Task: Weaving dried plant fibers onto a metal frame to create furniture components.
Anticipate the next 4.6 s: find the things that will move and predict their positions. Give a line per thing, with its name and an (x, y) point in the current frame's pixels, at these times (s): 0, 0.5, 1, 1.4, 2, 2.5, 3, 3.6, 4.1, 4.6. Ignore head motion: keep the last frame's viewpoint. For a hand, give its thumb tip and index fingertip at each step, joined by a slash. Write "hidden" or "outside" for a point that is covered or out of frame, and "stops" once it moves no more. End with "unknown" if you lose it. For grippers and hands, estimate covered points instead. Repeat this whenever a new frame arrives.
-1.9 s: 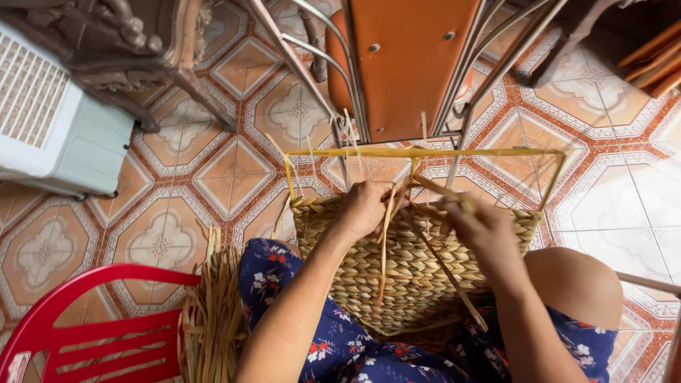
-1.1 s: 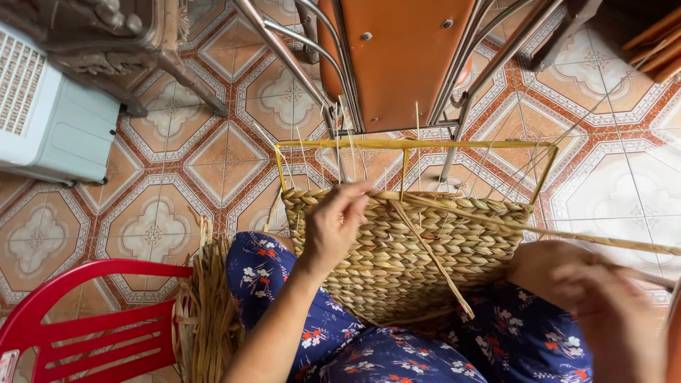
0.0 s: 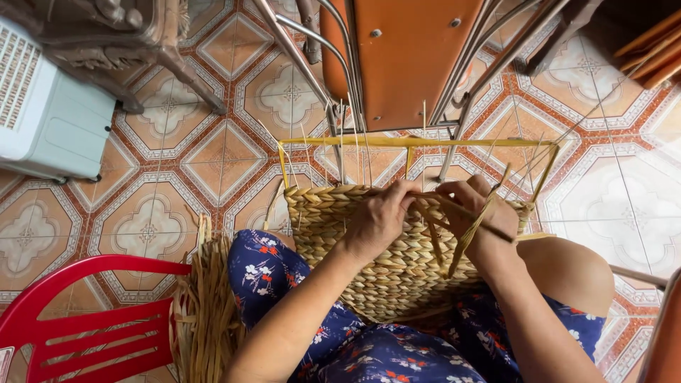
woven fiber panel on yellow metal frame: (406, 238) (408, 240) (406, 238) (402, 238) (415, 219) (413, 224) (408, 229) (417, 227) (419, 236) (422, 237)
long dried fiber strand: hidden hidden hidden hidden hidden (200, 306) (186, 284) (306, 295) (494, 253) (521, 241)
dried fiber weaving strand: (473, 223) (449, 205) (482, 200) (456, 204) (451, 198) (459, 203) (471, 211) (509, 251) hidden hidden
left hand: (409, 194)/(413, 188) (414, 199)/(416, 190) (422, 193)/(429, 194) (427, 200)/(429, 191) (179, 270)/(180, 265) (194, 291)/(190, 289) (187, 259)/(182, 253) (421, 267)/(428, 269) (433, 204)/(431, 192) (429, 211)/(430, 204)
right hand: (438, 211)/(440, 193) (448, 199)/(441, 184) (455, 220)/(454, 195) (477, 208)/(487, 205) (464, 227)/(471, 225) (464, 229)/(470, 226) (482, 235)/(485, 230) (456, 262)/(449, 244) (625, 264)/(625, 253) (455, 213)/(456, 198)

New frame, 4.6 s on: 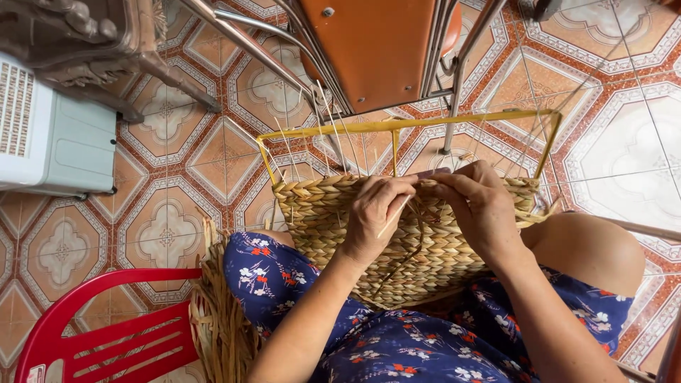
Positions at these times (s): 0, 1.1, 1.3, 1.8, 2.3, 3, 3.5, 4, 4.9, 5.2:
long dried fiber strand: (511, 213) (510, 208) (491, 201) (495, 199) (504, 165) (550, 192) (517, 198) (561, 179) (534, 196) (567, 186)
left hand: (412, 193)/(410, 186) (418, 182)/(412, 179) (419, 176)/(416, 170) (434, 188)/(431, 179) (413, 188)/(425, 180) (446, 190)/(457, 183) (439, 191)/(436, 172) (456, 185)/(449, 184) (449, 182)/(453, 172) (459, 183)/(455, 181)
right hand: (439, 191)/(438, 175) (429, 196)/(440, 182) (415, 221)/(437, 200) (495, 169)/(496, 155) (451, 192)/(450, 164) (483, 201)/(499, 192) (458, 231)/(476, 206) (494, 184)/(491, 167) (494, 197)/(477, 193) (522, 207)/(542, 162)

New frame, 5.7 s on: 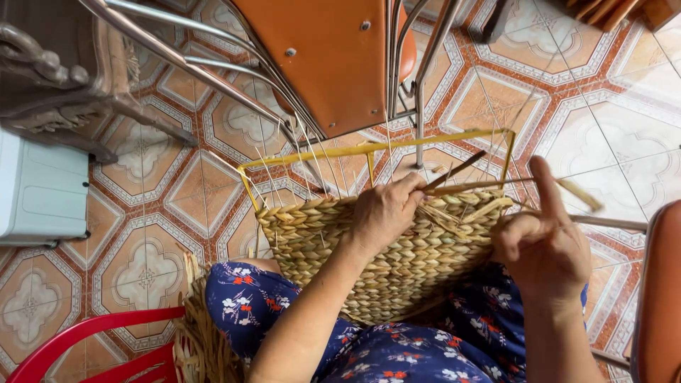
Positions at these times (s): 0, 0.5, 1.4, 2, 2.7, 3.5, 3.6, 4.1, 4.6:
long dried fiber strand: (511, 183) (484, 192) (483, 163) (509, 177) (523, 195) (485, 197) (480, 200) (508, 187) (514, 193)
left hand: (422, 193)/(420, 189) (421, 192)/(420, 184) (418, 191)/(420, 184) (423, 194)/(424, 191) (441, 199)/(429, 189) (425, 185)/(428, 182) (432, 194)/(436, 194) (424, 194)/(426, 189) (436, 196)/(439, 191)
right hand: (558, 234)/(530, 179) (457, 213)/(445, 198) (443, 191)/(446, 181) (449, 199)/(449, 192) (477, 192)/(479, 185) (458, 240)/(462, 232) (487, 211)/(487, 202) (447, 195)/(449, 169) (469, 219)/(473, 198)

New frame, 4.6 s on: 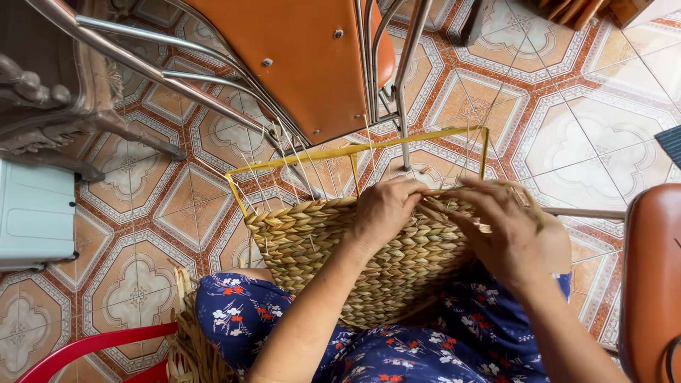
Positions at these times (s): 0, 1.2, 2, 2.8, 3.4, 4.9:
long dried fiber strand: (495, 189) (477, 179) (485, 188) (511, 184) (521, 198) (504, 224)
left hand: (422, 196)/(424, 191) (440, 187)/(431, 191) (419, 195)/(418, 176) (435, 184)/(432, 178) (438, 187)/(436, 181) (443, 186)/(438, 181)
right hand: (452, 217)/(455, 196) (469, 187)/(471, 177) (441, 197)/(442, 182) (493, 197)/(484, 174) (477, 206)/(476, 175) (521, 233)/(516, 221)

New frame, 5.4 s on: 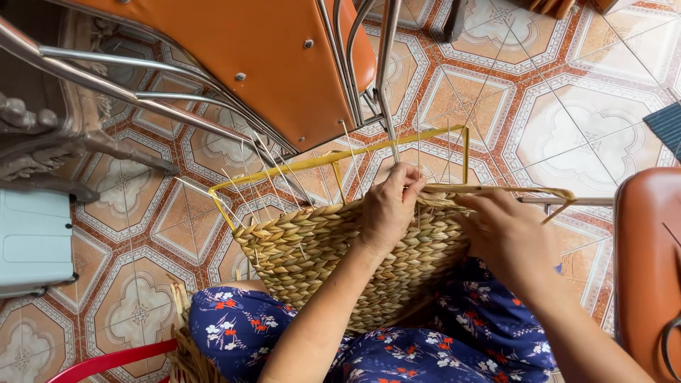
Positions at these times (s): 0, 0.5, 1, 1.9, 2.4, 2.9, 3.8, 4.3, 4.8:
long dried fiber strand: (516, 191) (490, 214) (500, 174) (495, 190) (477, 236) (502, 258) (492, 248) (496, 245) (535, 124)
left hand: (422, 180)/(415, 178) (434, 192)/(437, 189) (425, 187)/(419, 185) (424, 190)/(427, 179) (437, 184)/(435, 182) (436, 189)/(438, 184) (435, 183)/(427, 162) (444, 192)/(443, 187) (435, 182)/(435, 177)
right hand: (466, 222)/(468, 200) (476, 190)/(466, 180) (449, 204)/(450, 196) (447, 188)/(446, 184) (488, 197)/(473, 190) (553, 178)/(584, 140) (528, 191)/(529, 184) (480, 186)/(476, 177) (468, 184)/(461, 175)

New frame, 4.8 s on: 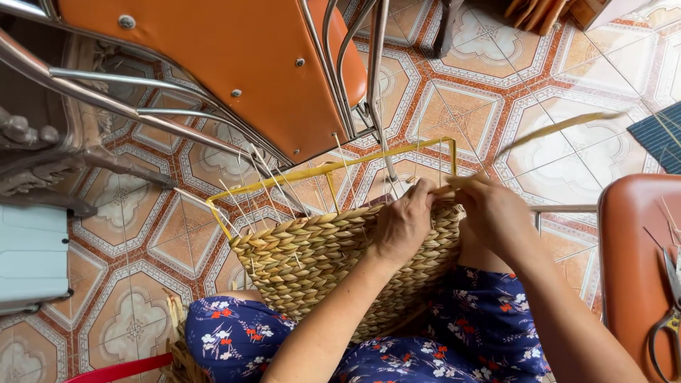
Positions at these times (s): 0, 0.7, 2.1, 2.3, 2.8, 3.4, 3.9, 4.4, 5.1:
long dried fiber strand: (521, 140) (478, 207) (455, 150) (485, 146) (465, 205) (508, 178) (467, 196) (473, 240) (458, 256)
left hand: (428, 195)/(428, 190) (440, 192)/(444, 191) (444, 197)/(440, 194) (441, 184)/(436, 185) (445, 183)/(445, 185) (472, 198)/(464, 178) (453, 183)/(449, 181) (432, 182)/(435, 163) (414, 244)/(416, 236)
right hand: (460, 197)/(452, 188) (476, 193)/(473, 173) (444, 179)/(450, 173) (446, 172)/(445, 174) (473, 170)/(470, 168) (530, 160)/(515, 160) (471, 197)/(470, 190) (450, 188)/(443, 179) (464, 210)/(454, 188)

